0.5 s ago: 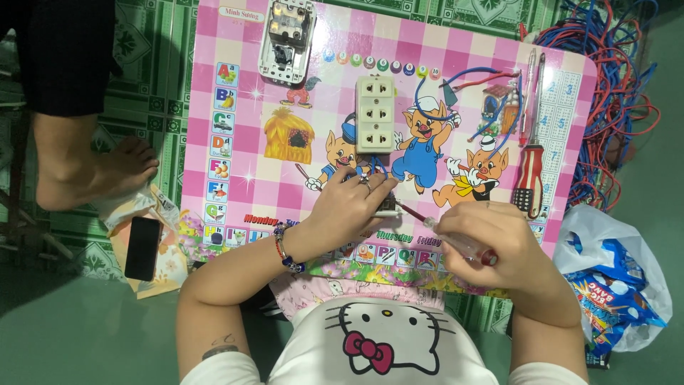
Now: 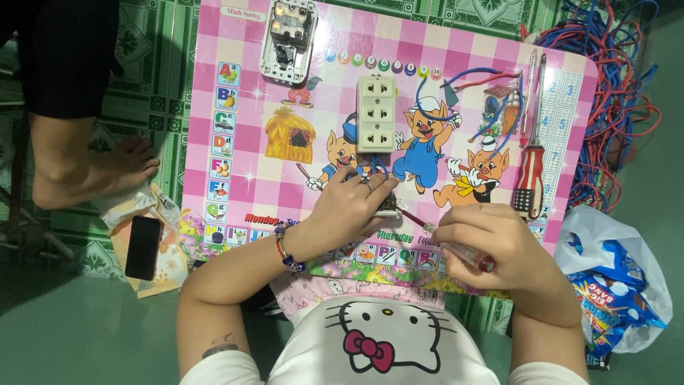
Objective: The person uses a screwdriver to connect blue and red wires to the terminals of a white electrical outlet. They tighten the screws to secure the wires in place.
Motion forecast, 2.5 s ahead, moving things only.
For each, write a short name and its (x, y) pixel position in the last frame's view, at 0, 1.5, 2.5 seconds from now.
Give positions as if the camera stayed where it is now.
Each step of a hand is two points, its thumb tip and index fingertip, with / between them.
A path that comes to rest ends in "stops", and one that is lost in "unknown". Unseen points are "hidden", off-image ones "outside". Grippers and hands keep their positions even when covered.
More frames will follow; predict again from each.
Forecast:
small tester screwdriver with clear handle and red cap: (448, 238) (430, 235) (441, 219)
right hand: (443, 245)/(434, 244) (419, 250)/(419, 229) (422, 224)/(431, 212)

